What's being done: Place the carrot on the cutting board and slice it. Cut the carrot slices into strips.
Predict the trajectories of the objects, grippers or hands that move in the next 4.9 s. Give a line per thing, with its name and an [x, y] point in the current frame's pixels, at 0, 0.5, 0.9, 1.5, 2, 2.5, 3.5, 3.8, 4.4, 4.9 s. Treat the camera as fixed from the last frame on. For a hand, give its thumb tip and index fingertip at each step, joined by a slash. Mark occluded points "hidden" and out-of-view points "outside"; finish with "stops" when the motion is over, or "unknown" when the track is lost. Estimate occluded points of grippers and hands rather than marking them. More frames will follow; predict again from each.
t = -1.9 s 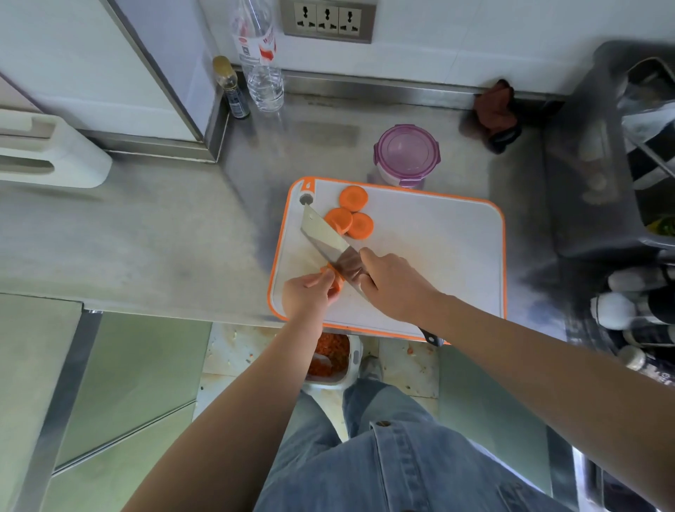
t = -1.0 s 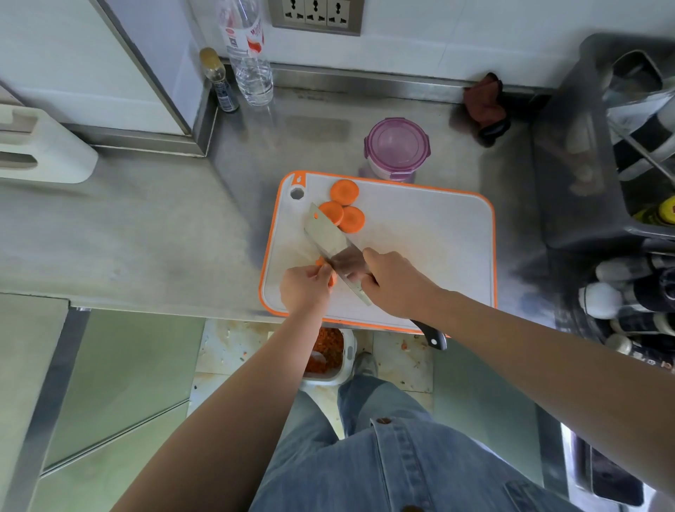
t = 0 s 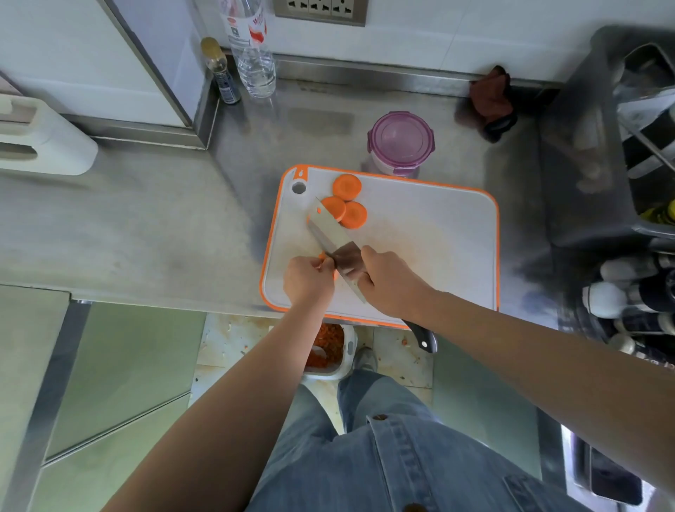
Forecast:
cleaver with black handle: [341, 248] [343, 252] [335, 240] [327, 236] [323, 236] [311, 232] [401, 231] [392, 231] [387, 235] [380, 237]
carrot end piece: [325, 263] [323, 261] [320, 259] [320, 258] [333, 271] [328, 277] [312, 255] [300, 255] [296, 257] [292, 258]
carrot stem top: hidden hidden hidden hidden hidden hidden [334, 247] [334, 247] [305, 233] [244, 247]
left hand: [326, 257]/[325, 263] [325, 255]/[331, 265] [325, 253]/[329, 262] [324, 254]/[331, 265] [327, 255]/[332, 266] [322, 259]/[325, 270] [311, 252]/[307, 243] [295, 256]/[295, 236] [310, 234]/[306, 226] [237, 253]/[233, 233]
right hand: [361, 271]/[361, 268] [363, 277]/[364, 274] [354, 268]/[355, 265] [345, 263]/[347, 263] [341, 266]/[344, 263] [334, 260]/[338, 252] [409, 249]/[412, 250] [398, 251]/[403, 252] [391, 259]/[393, 260] [376, 260]/[381, 259]

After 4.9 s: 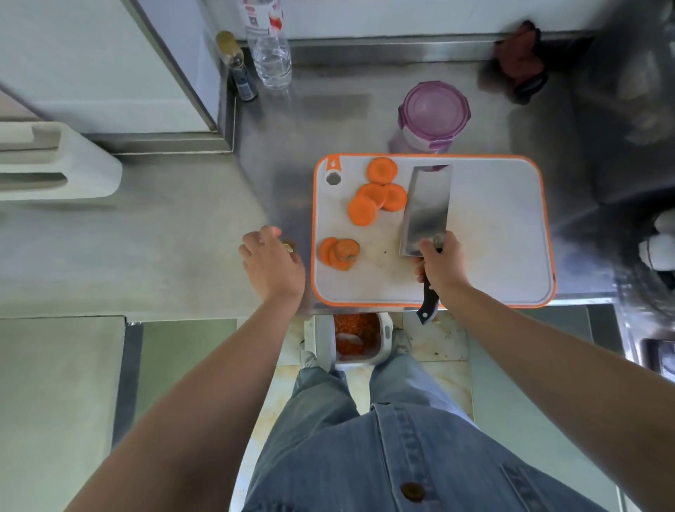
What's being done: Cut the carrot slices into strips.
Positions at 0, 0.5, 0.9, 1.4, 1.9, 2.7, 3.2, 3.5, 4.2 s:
cleaver with black handle: [426, 219] [429, 232] [452, 210] [418, 194] [404, 203] [427, 198] [428, 201] [428, 199] [479, 206]
round carrot slice: [372, 195] [372, 195] [378, 193] hidden hidden hidden [331, 210] [362, 205] [430, 220]
round carrot slice: [362, 210] [362, 210] [368, 193] [351, 211] [347, 203] [361, 209] [361, 209] [369, 208] [432, 225]
left hand: [284, 255]/[276, 234] [339, 263]/[343, 238] [385, 223]/[379, 177] [359, 220]/[346, 191] [362, 211]/[346, 187] [348, 228]/[337, 197] [345, 213]/[324, 193] [374, 211]/[359, 187] [434, 235]/[428, 196]
right hand: [426, 243]/[429, 241] [431, 258]/[430, 255] [466, 235]/[473, 238] [433, 215]/[434, 215] [425, 224]/[428, 226] [441, 221]/[442, 222] [442, 222]/[441, 220] [441, 220]/[439, 217] [500, 232]/[502, 232]

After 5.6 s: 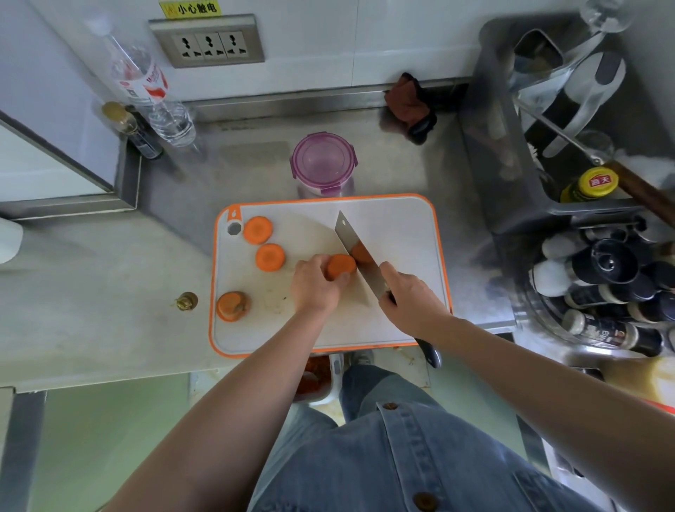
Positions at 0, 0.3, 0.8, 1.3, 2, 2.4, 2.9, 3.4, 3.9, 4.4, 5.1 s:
cleaver with black handle: [364, 260] [369, 249] [353, 248] [341, 247] [344, 250] [337, 249] [339, 244] [338, 251] [334, 250] [330, 251] [337, 250]
left hand: [350, 270]/[333, 257] [344, 268]/[325, 259] [330, 267]/[333, 277] [333, 267]/[326, 269] [332, 270]/[325, 274] stops
right hand: [381, 291]/[379, 282] [387, 276]/[388, 271] [372, 273]/[368, 256] [366, 274]/[359, 255] [368, 279]/[363, 265] [361, 280]/[355, 263] [367, 265]/[352, 234] [362, 277]/[349, 246] [360, 281]/[347, 256] [357, 284]/[345, 261] [359, 274]/[348, 250]

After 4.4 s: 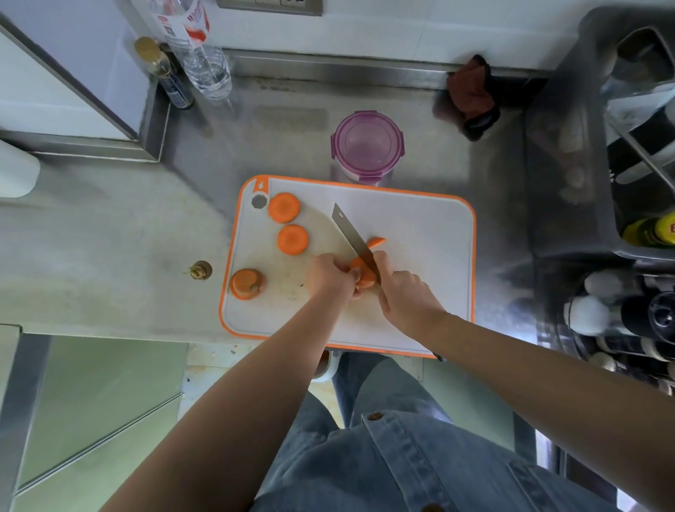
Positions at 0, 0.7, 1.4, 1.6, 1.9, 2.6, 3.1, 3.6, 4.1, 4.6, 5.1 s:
right hand: [379, 285]/[372, 259] [385, 277]/[378, 249] [380, 287]/[373, 260] [378, 284]/[373, 259] [390, 273]/[385, 252] [378, 281]/[371, 249] [373, 282]/[372, 260] [382, 278]/[379, 252] [381, 280]/[378, 250] [380, 284]/[371, 250] [375, 285]/[371, 259]

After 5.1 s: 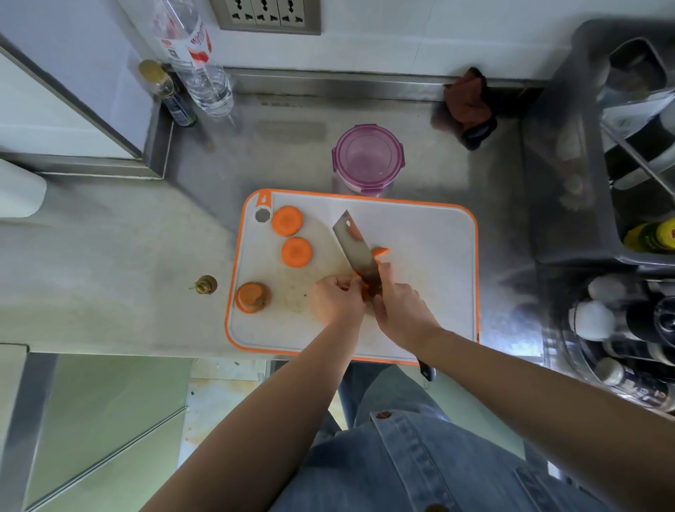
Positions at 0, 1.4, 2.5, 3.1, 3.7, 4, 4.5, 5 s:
cleaver with black handle: [359, 252] [440, 252] [438, 242] [450, 235] [428, 234] [426, 240] stops
round carrot slice: [365, 289] [386, 269] [406, 250] [411, 250] [411, 251] [410, 251] [407, 249] [406, 254]
left hand: [356, 276]/[359, 283] [383, 274]/[387, 247] [403, 254]/[401, 242] [414, 259]/[405, 235] [405, 253]/[407, 246] [402, 254]/[406, 251] [403, 254]/[408, 251] [398, 259]/[395, 250]
right hand: [380, 295]/[375, 269] [446, 278]/[450, 264] [456, 273]/[454, 255] [468, 267]/[467, 247] [450, 269]/[446, 250] [443, 276]/[439, 253] [438, 282]/[438, 264] [439, 277]/[436, 256]

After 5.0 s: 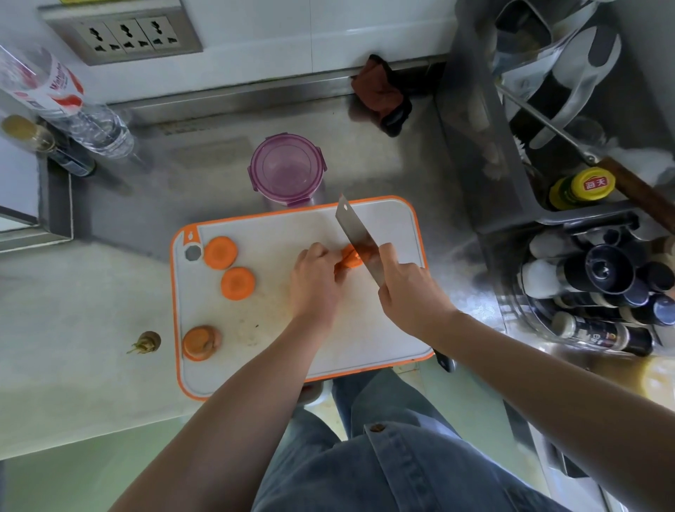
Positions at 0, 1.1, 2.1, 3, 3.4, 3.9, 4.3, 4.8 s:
cleaver with black handle: [363, 243] [365, 246] [356, 247] [349, 249] [356, 241] [343, 253] [354, 243] [339, 253]
round carrot slice: [351, 258] [350, 258] [347, 259] [346, 260] [346, 261] [337, 267] [343, 267] [335, 272]
left hand: [344, 265]/[340, 255] [338, 265]/[341, 255] [333, 271]/[342, 257] [335, 271]/[338, 269] [339, 265]/[334, 258] [329, 273]/[331, 270] [343, 267]/[337, 264] [329, 274]/[328, 275]
right hand: [386, 276]/[378, 255] [392, 280]/[387, 264] [383, 282]/[379, 265] [375, 285]/[368, 256] [382, 278]/[378, 263] [367, 292]/[362, 257] [377, 280]/[376, 264] [365, 289]/[359, 261]

